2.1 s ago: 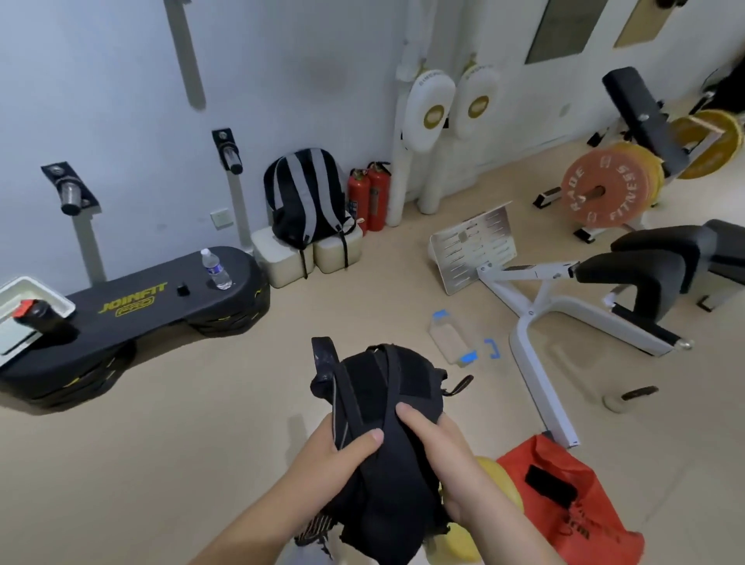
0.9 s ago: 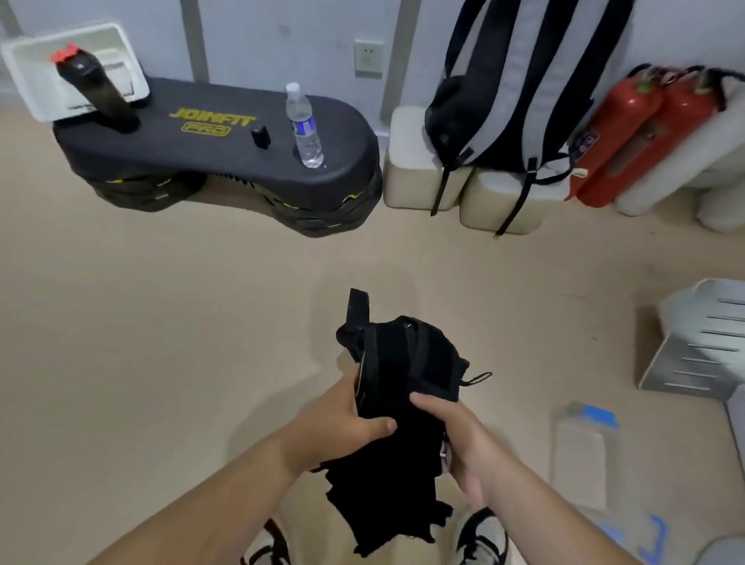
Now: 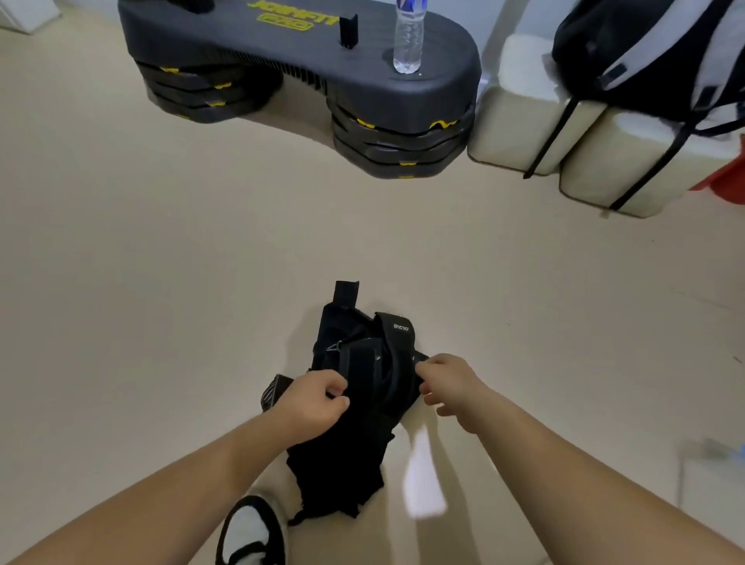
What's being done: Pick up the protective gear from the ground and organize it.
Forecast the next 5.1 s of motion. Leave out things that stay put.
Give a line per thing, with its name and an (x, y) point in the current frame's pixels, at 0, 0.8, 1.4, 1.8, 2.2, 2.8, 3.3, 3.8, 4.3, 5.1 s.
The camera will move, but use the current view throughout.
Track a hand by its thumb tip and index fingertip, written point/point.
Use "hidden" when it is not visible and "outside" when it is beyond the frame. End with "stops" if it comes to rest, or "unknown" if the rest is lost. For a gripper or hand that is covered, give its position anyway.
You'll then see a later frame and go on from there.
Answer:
bundle of black protective wraps: (352, 408) (348, 395) (347, 429) stops
black wrist wrap with white logo: (393, 355) (419, 351) (397, 354) (405, 388) (396, 383) (382, 388) (376, 376) (382, 387) (398, 379) (408, 373)
left hand: (346, 400)/(348, 388) (416, 373)/(419, 373) (345, 343)/(335, 342) (361, 356)/(345, 372) (357, 342)/(335, 356) (367, 358)/(370, 371) (350, 349)/(336, 323) (342, 342)/(332, 309) (346, 347)/(338, 338) (412, 351)/(405, 360)
right hand: (427, 377)/(425, 384) (406, 320)/(402, 338) (391, 339)/(383, 334) (401, 356)/(393, 352) (389, 345)/(379, 343) (374, 361)/(361, 357) (372, 328)/(351, 342) (363, 362)/(356, 363) (392, 363)/(375, 362) (415, 309)/(404, 324)

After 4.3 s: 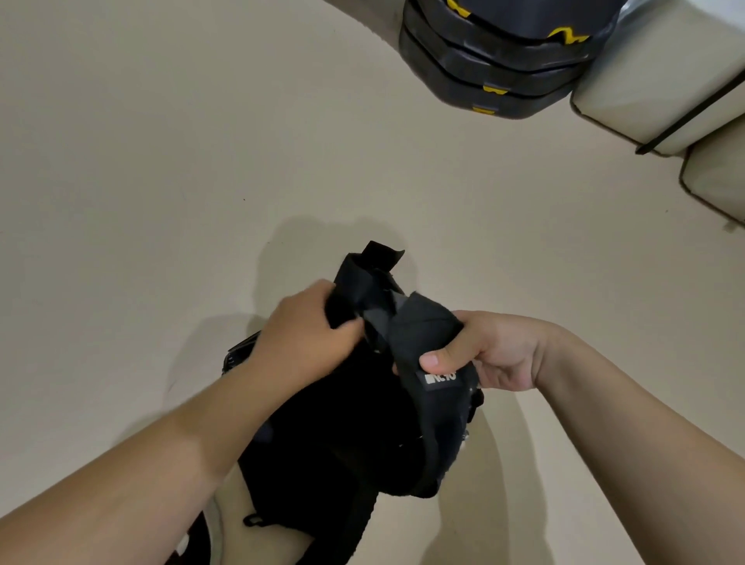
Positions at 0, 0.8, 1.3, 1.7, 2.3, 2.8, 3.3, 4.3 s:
black wrist wrap with white logo: (433, 396) (555, 503) hidden hidden hidden hidden hidden hidden
left hand: (358, 320)/(349, 304) (511, 385)/(486, 393) unknown
right hand: (429, 369)/(402, 359) (520, 299)/(487, 320) unknown

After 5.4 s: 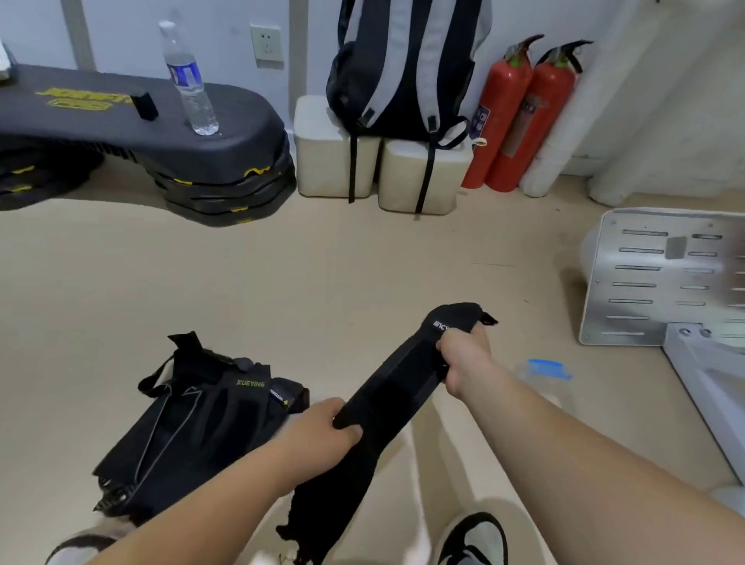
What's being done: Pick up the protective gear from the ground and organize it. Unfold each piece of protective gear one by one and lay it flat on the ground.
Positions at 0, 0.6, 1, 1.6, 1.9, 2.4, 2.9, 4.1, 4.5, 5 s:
bundle of black protective wraps: (196, 431) (196, 431) (196, 431) (196, 431) (196, 431) (196, 431) (199, 461) (220, 463) stops
black wrist wrap with white logo: (382, 408) (401, 398) (387, 410) (367, 369) stops
black wrist wrap with yellow XUEYING logo: (233, 419) (233, 419) (233, 419) (222, 428) (230, 424) (247, 412) (246, 422) (247, 412) (229, 413) (147, 429)
left hand: (361, 427)/(362, 429) (383, 468)/(374, 454) (315, 452)/(315, 442) (194, 422)/(199, 415) (212, 408)/(195, 405) (231, 404)/(227, 388) (180, 395)/(187, 390) (220, 412)/(224, 406) (205, 391)/(206, 394) (93, 397)/(127, 381)
right hand: (444, 344)/(447, 313) (410, 395)/(416, 380) (383, 452)/(379, 453) (238, 397)/(242, 399) (253, 396)/(263, 402) (245, 382)/(252, 394) (253, 414)/(252, 400) (257, 382)/(249, 385) (236, 382)/(230, 393) (183, 354)/(162, 371)

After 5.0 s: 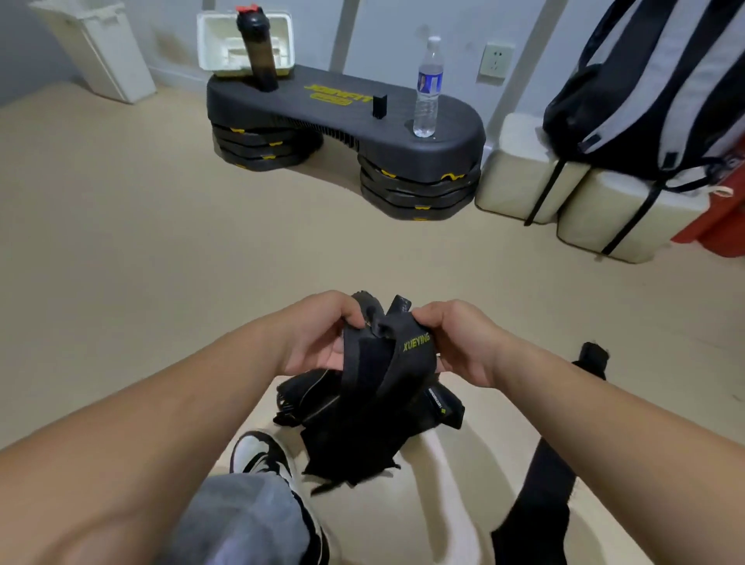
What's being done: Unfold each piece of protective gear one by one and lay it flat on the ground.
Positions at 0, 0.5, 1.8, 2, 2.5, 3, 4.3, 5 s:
black wrist wrap with yellow XUEYING logo: (390, 373) (543, 428) (659, 366) (646, 355) (646, 383) (627, 360) (609, 342) (644, 410)
left hand: (358, 332)/(379, 328) (535, 379)/(540, 371) (597, 322)/(609, 327) (607, 310)/(622, 319) (612, 301)/(595, 325) (627, 324)/(619, 337) (623, 300)/(614, 298) (667, 356)/(665, 345)
right hand: (418, 322)/(402, 330) (562, 352)/(531, 369) (717, 276)/(689, 297) (697, 274)/(682, 293) (678, 284)/(673, 300) (658, 290)/(659, 301) (634, 285)/(598, 280) (673, 332)/(649, 319)

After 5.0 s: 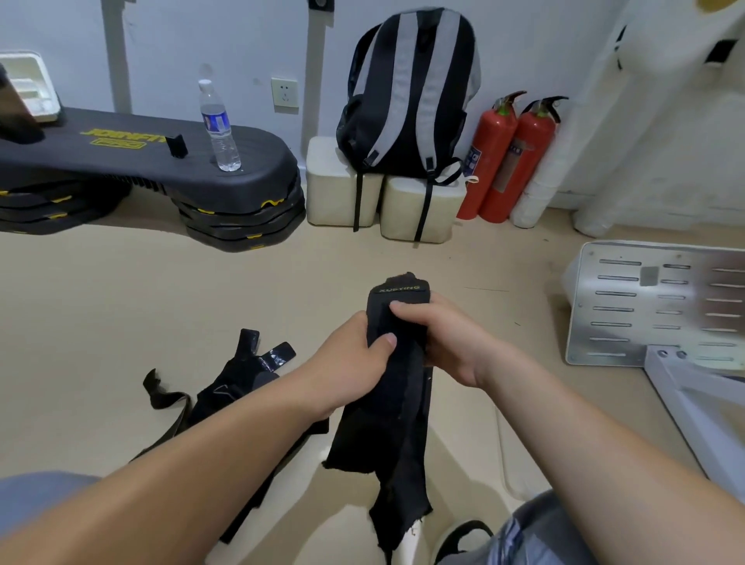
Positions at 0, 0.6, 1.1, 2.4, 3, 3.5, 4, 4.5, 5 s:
black wrist wrap with yellow XUEYING logo: (390, 373) (369, 346) (365, 379) (396, 413) stops
black wrist wrap with white text and yellow emblem: hidden hidden (284, 393) (284, 393) (284, 417) (279, 426) (276, 424) (256, 435) (204, 485)
left hand: (389, 329)/(394, 319) (362, 385)/(370, 370) (348, 399)/(348, 394) (310, 397)/(318, 391) (234, 394)/(225, 398) (269, 420)/(257, 403) (280, 406)/(283, 410) (271, 410)/(273, 400) (259, 361)/(258, 365)
right hand: (392, 309)/(381, 303) (383, 305)/(372, 290) (391, 325)/(388, 313) (342, 371)/(342, 370) (283, 400)/(297, 395) (301, 418)/(306, 422) (294, 412)/(293, 403) (263, 399)/(309, 378) (256, 373)/(235, 396)

